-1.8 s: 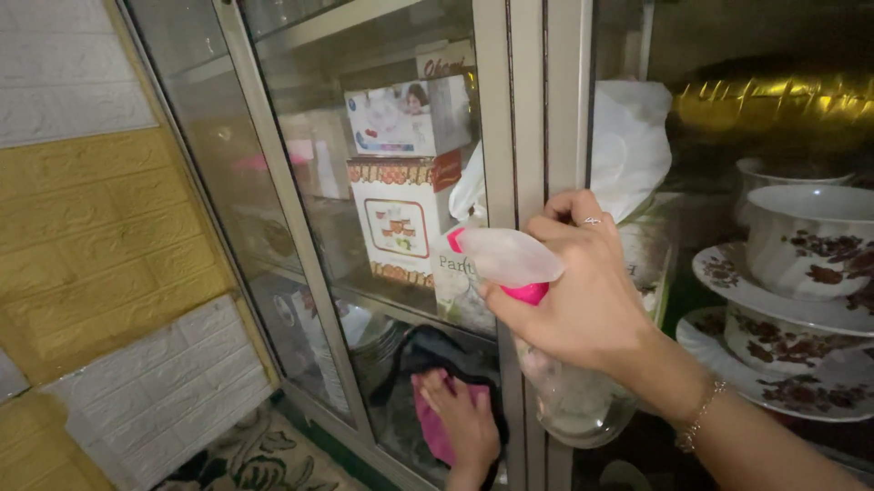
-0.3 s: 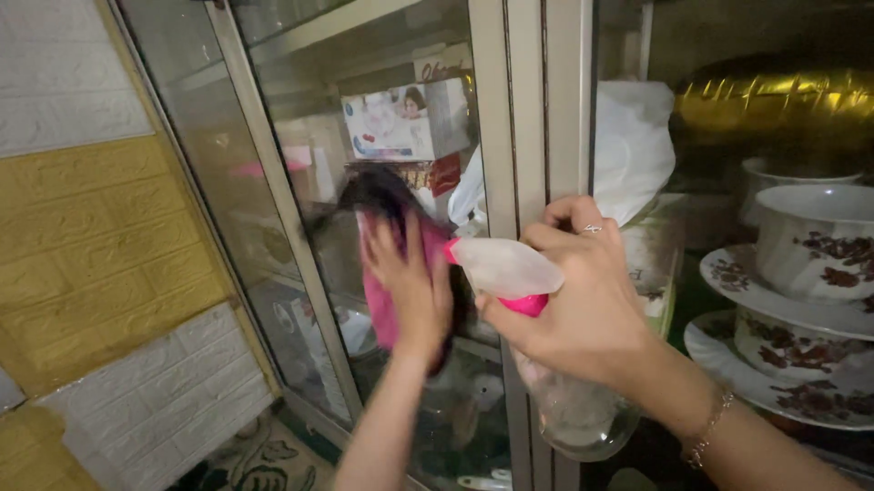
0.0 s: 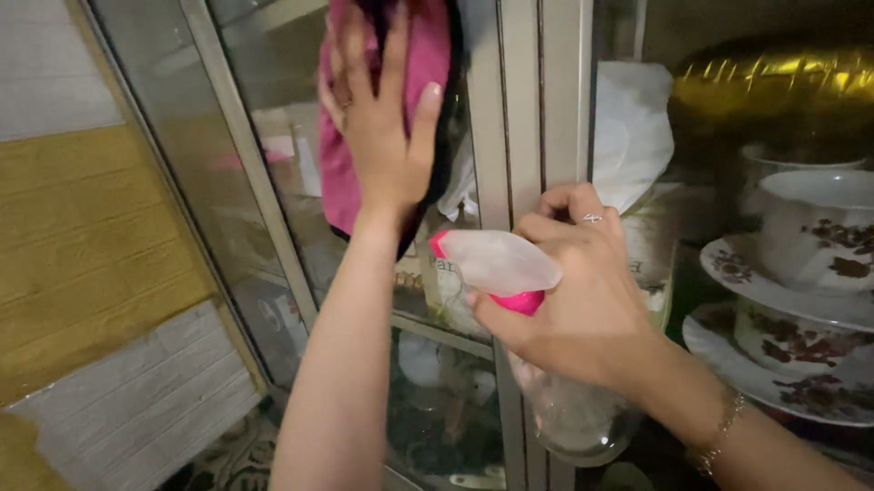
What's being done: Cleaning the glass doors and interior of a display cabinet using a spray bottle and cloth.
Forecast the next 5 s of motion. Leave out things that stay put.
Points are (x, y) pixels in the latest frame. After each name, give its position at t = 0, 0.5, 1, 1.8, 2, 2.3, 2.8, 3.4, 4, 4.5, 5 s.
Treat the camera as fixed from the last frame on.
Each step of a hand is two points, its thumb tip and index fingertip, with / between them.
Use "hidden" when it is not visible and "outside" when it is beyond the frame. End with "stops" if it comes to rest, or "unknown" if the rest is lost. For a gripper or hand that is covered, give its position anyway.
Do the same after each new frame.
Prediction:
pink cloth with black edging: (386, 116) (299, 231) (403, 448) (420, 156) (398, 256) (392, 333) (390, 405) (439, 109) (283, 80) (321, 273) (391, 376)
clear spray bottle with pink nozzle: (546, 344) (544, 354) (543, 345) (553, 353) (551, 351) (548, 351) (545, 354) (546, 349) (544, 351) (556, 354) (574, 342)
left hand: (437, 85)/(396, 18) (321, 204)/(287, 186) (376, 408)/(364, 418) (447, 170)/(439, 118) (435, 250)/(417, 209) (429, 325)/(406, 290) (370, 364)/(357, 376) (461, 116)/(438, 49) (305, 62)/(272, 26) (336, 253)/(307, 234) (398, 348)/(366, 336)
right hand: (480, 306)/(500, 268) (479, 316)/(484, 278) (481, 310)/(495, 271) (482, 314)/(496, 283) (483, 313)/(500, 278) (485, 312)/(503, 275) (483, 314)/(505, 274) (485, 311)/(505, 273) (486, 314)/(496, 288) (489, 318)/(495, 276) (504, 304)/(513, 272)

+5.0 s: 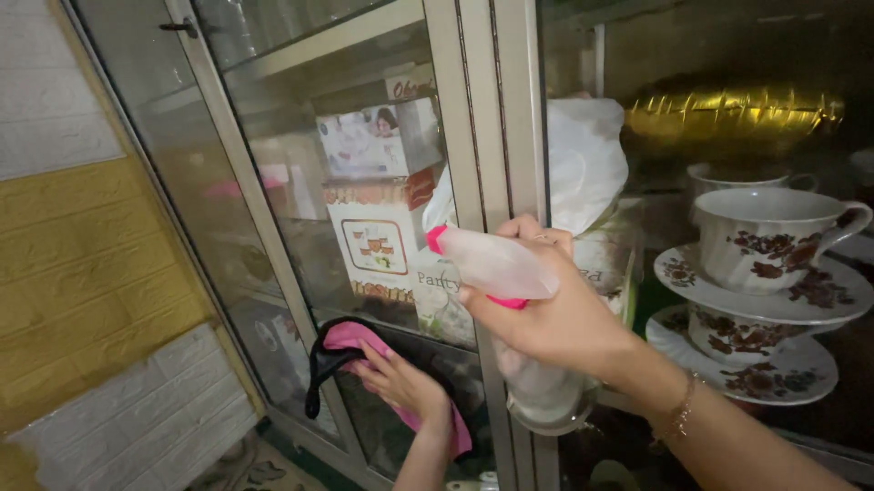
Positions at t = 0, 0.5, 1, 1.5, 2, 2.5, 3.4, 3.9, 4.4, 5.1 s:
pink cloth with black edging: (382, 378) (377, 379) (359, 94) (304, 218) (387, 434) (390, 442) (334, 145) (338, 362) (407, 475) (287, 204)
clear spray bottle with pink nozzle: (526, 330) (531, 270) (533, 270) (533, 273) (529, 276) (542, 292) (531, 286) (529, 291) (539, 297) (528, 298)
left hand: (387, 351)/(357, 342) (381, 345)/(351, 336) (390, 38)/outside (318, 195)/(283, 180) (383, 410)/(365, 414) (399, 420)/(380, 422) (358, 131)/(322, 102) (345, 335)/(323, 337) (392, 458)/(376, 462) (285, 186)/(273, 173)
right hand: (467, 302)/(474, 275) (482, 237)/(476, 208) (478, 242)/(467, 200) (478, 244)/(466, 204) (475, 243)/(465, 197) (472, 255)/(444, 207) (473, 249)/(451, 204) (471, 252)/(456, 217) (479, 261)/(453, 204) (471, 263)/(450, 212)

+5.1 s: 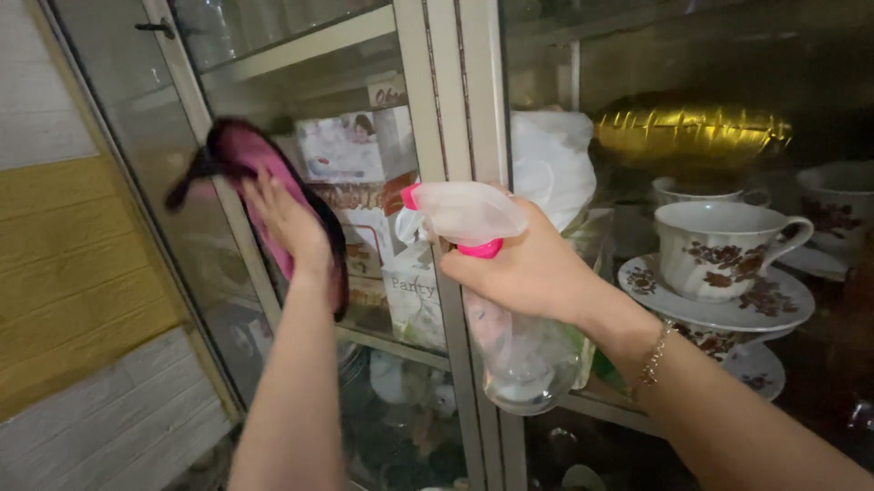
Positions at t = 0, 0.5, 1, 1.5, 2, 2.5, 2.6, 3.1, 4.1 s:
pink cloth with black edging: (273, 205) (324, 118) (394, 292) (296, 227) (320, 371) (336, 402) (336, 400) (292, 307) (307, 339)
clear spray bottle with pink nozzle: (503, 296) (511, 293) (512, 301) (508, 302) (511, 316) (553, 364) (571, 376) (507, 277) (497, 286)
left hand: (272, 187)/(260, 174) (350, 108)/(344, 66) (439, 300)/(428, 262) (322, 214)/(299, 186) (315, 342)/(296, 340) (326, 370)/(308, 369) (325, 368)/(308, 369) (295, 277)/(274, 272) (324, 316)/(299, 305)
right hand: (449, 261)/(430, 213) (457, 259)/(443, 217) (457, 268)/(447, 222) (453, 267)/(440, 227) (446, 288)/(438, 247) (476, 339)/(491, 337) (489, 353)/(504, 349) (437, 238)/(415, 198) (437, 253)/(437, 239)

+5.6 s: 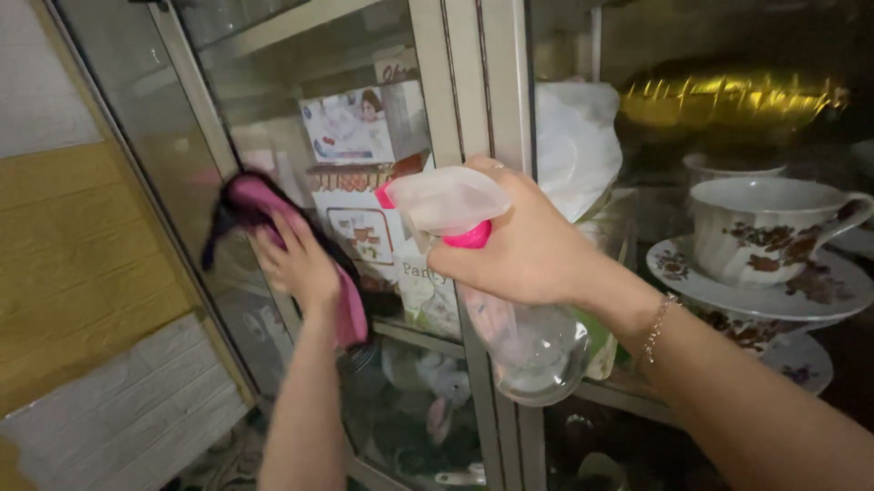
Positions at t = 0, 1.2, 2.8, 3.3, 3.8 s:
pink cloth with black edging: (294, 259) (376, 102) (446, 337) (421, 126) (466, 336)
clear spray bottle with pink nozzle: (501, 286) (511, 298) (688, 419) (791, 380) outside
left hand: (303, 228)/(277, 215) (412, 73)/(368, 21) (484, 357)/(468, 318) (478, 97)/(448, 28) (515, 347)/(507, 307)
right hand: (440, 257)/(422, 207) (454, 282)/(439, 230) (655, 415)/(638, 338) unknown

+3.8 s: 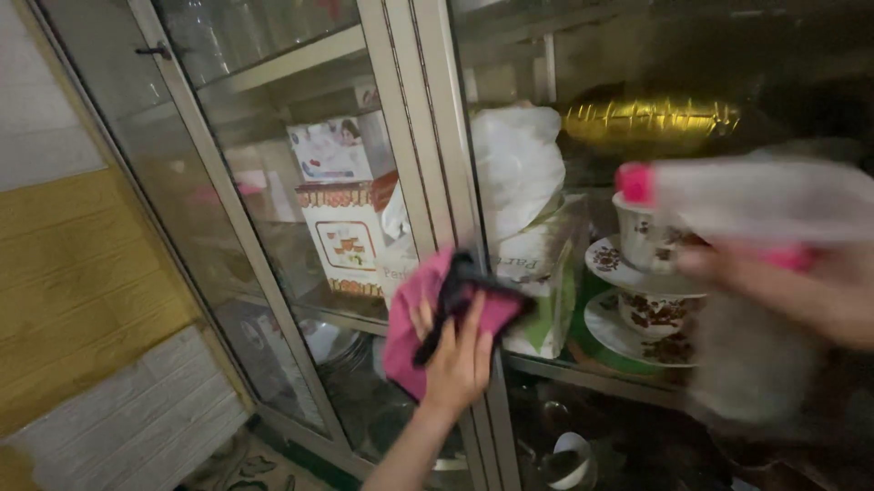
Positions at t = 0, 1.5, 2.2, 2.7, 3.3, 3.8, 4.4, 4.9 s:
pink cloth with black edging: (444, 325) (280, 189) (357, 407) (348, 313) (291, 145) (277, 260) (394, 356) (338, 266)
clear spray bottle with pink nozzle: (758, 286) (424, 272) (416, 283) (417, 286) (417, 290) (416, 289) (407, 288) (405, 298)
left hand: (488, 333)/(479, 297) (309, 157)/(277, 138) (327, 371)/(320, 379) (374, 276)/(343, 265) (334, 132)/(309, 101) (290, 221)/(265, 210) (455, 348)/(411, 318) (390, 245)/(363, 218)
right hand: (769, 266)/(749, 208) (374, 233)/(379, 147) (368, 241)/(378, 159) (366, 248)/(375, 157) (368, 247)/(380, 155) (363, 244)/(377, 151) (352, 244)/(365, 145) (352, 250)/(364, 157)

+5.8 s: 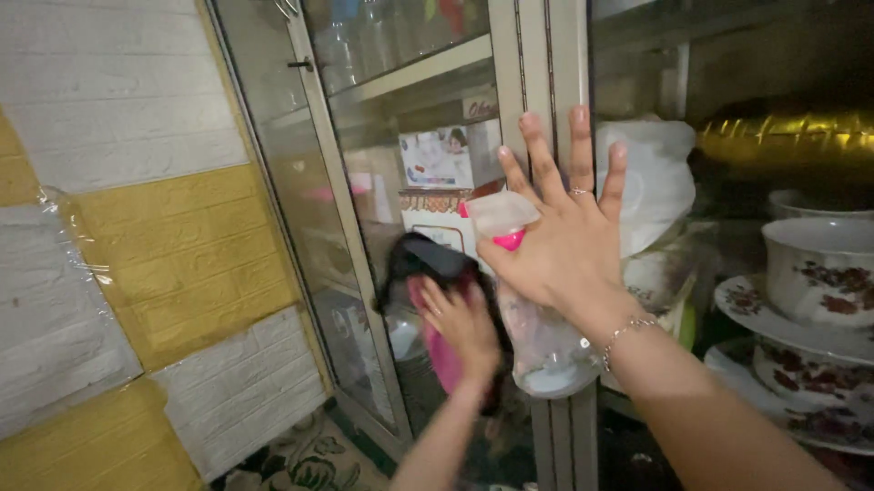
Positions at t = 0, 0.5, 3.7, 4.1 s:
pink cloth with black edging: (444, 316) (468, 337) (503, 209) (709, 260)
clear spray bottle with pink nozzle: (530, 293) (545, 292) outside outside
left hand: (473, 288)/(451, 286) (508, 364)/(493, 355) (547, 186)/(525, 144) (783, 230)/(771, 141)
right hand: (481, 236)/(506, 148) (495, 241)/(523, 149) outside outside

